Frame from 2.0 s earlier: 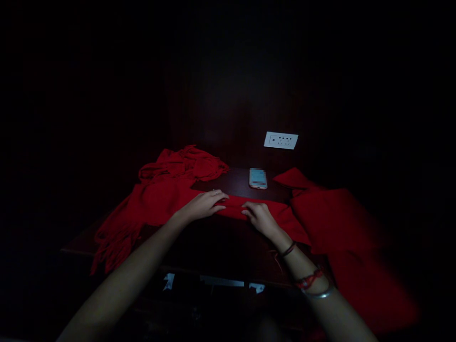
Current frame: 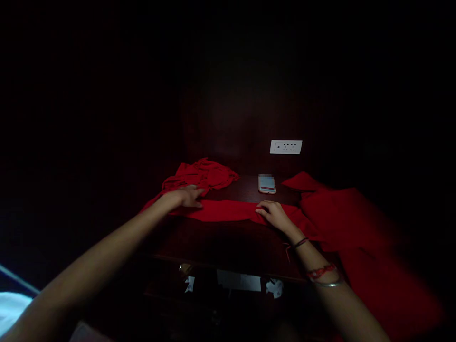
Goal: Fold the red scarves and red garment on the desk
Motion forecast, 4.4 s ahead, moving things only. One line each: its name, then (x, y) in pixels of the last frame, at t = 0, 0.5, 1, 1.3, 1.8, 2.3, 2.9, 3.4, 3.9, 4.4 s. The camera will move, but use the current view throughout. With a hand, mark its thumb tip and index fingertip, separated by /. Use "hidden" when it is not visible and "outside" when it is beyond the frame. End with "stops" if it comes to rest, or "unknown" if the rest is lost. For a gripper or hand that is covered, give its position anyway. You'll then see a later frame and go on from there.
red fringed scarf: (232, 210) (255, 210) (267, 213) (267, 218) (269, 219) (269, 226) (271, 223) (311, 203) (325, 219) (286, 213)
right hand: (257, 209)/(256, 210) (267, 213)/(268, 216) (277, 228)/(274, 226) (298, 241)/(290, 232) (315, 240)/(307, 236) (302, 245)/(296, 241) (310, 246)/(297, 231) (399, 221)/(383, 216) (410, 239)/(407, 231) (372, 243)/(359, 231)

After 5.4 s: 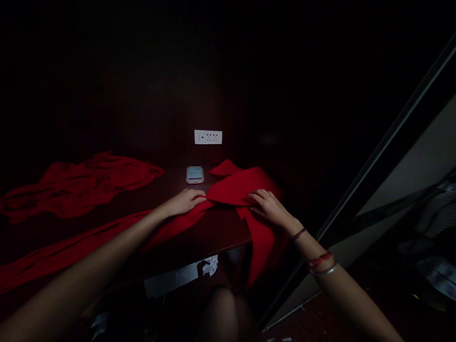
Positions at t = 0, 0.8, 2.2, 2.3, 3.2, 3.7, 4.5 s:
red fringed scarf: (217, 196) (244, 189) (251, 180) (251, 181) (250, 183) (251, 184) (244, 188)
left hand: (207, 199)/(206, 205) (240, 189)/(243, 186) (249, 191)/(249, 179) (245, 187)/(246, 181) (247, 187)/(246, 188) (240, 189)/(241, 188) (235, 191)/(236, 192)
right hand: (252, 207)/(247, 197) (262, 195)/(260, 183) (262, 180)/(256, 173) (261, 180)/(255, 174) (256, 189)/(254, 187) (263, 187)/(259, 188) (249, 191)/(248, 184)

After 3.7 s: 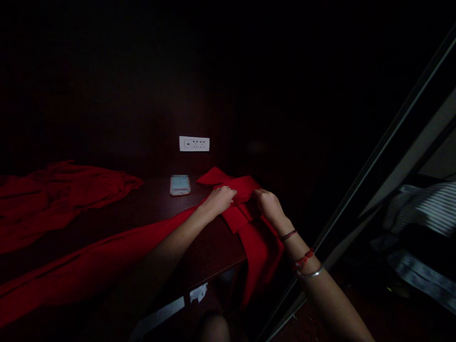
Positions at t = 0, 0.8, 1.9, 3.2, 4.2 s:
red fringed scarf: (242, 194) (235, 199) (223, 206) (206, 214) (206, 213)
left hand: (231, 200)/(232, 199) (226, 203)/(227, 204) (216, 214)/(213, 214) (192, 215)/(193, 217) (192, 211)/(188, 212)
right hand: (255, 197)/(251, 198) (241, 203)/(240, 195) (231, 209)/(232, 211) (220, 212)/(223, 213) (224, 206)/(223, 207)

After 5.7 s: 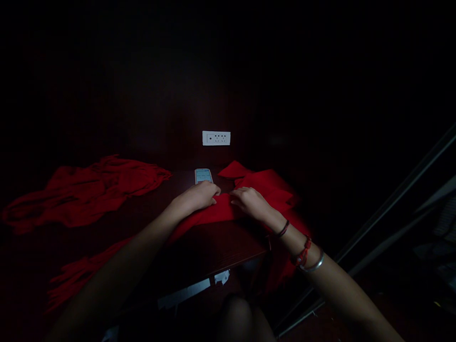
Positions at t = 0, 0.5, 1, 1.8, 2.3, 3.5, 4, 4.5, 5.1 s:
red fringed scarf: (222, 208) (221, 209) (219, 209) (193, 213) (194, 212) (193, 222) (208, 220) stops
left hand: (214, 201)/(214, 202) (217, 198)/(215, 202) (183, 217)/(187, 216) (183, 213)/(184, 211) (180, 218)/(181, 213) unknown
right hand: (234, 201)/(232, 197) (232, 200)/(231, 197) (234, 199)/(233, 199) (202, 211)/(199, 209) (205, 205)/(203, 208) (186, 252)/(185, 247) (246, 225)/(244, 206) (264, 213)/(266, 194) (262, 220)/(260, 204)

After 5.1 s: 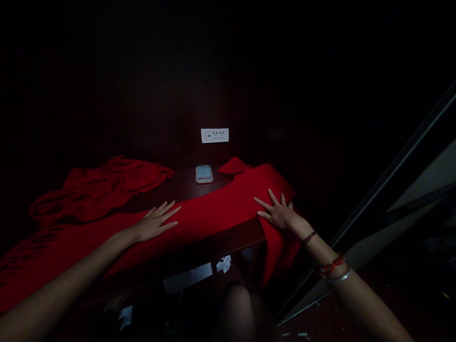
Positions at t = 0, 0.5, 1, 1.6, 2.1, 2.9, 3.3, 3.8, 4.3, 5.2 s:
red fringed scarf: (210, 212) (210, 212) (205, 215) (196, 216) (207, 201) (246, 194) (227, 204) (227, 204) (227, 202) (227, 197)
left hand: (176, 222)/(180, 207) (180, 231)/(185, 212) (203, 200)/(205, 195) (199, 199)/(199, 197) (213, 169)/(216, 166) (254, 165)/(254, 160) (213, 206)/(215, 193) (205, 209)/(208, 197) (212, 195)/(214, 191) (193, 199)/(191, 200)
right hand: (257, 212)/(256, 197) (248, 223)/(245, 206) (241, 221)/(233, 219) (223, 222)/(218, 221) (239, 197)/(226, 193) (289, 192)/(289, 185) (254, 208)/(248, 197) (237, 223)/(231, 211) (240, 219)/(236, 217) (212, 224)/(202, 223)

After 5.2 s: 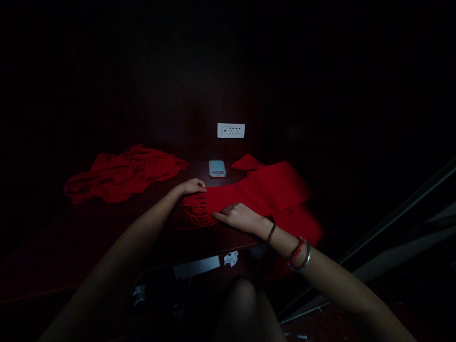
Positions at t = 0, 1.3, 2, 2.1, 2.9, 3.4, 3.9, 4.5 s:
red fringed scarf: (239, 193) (272, 181) (270, 187) (266, 186) (272, 179) (274, 176) (269, 126) (184, 201)
right hand: (226, 218)/(216, 216) (307, 175)/(302, 169) (296, 180)/(294, 167) (277, 186)/(281, 171) (283, 182)/(287, 167) (285, 179)/(292, 159) (292, 109)/(291, 95) (207, 187)/(209, 173)

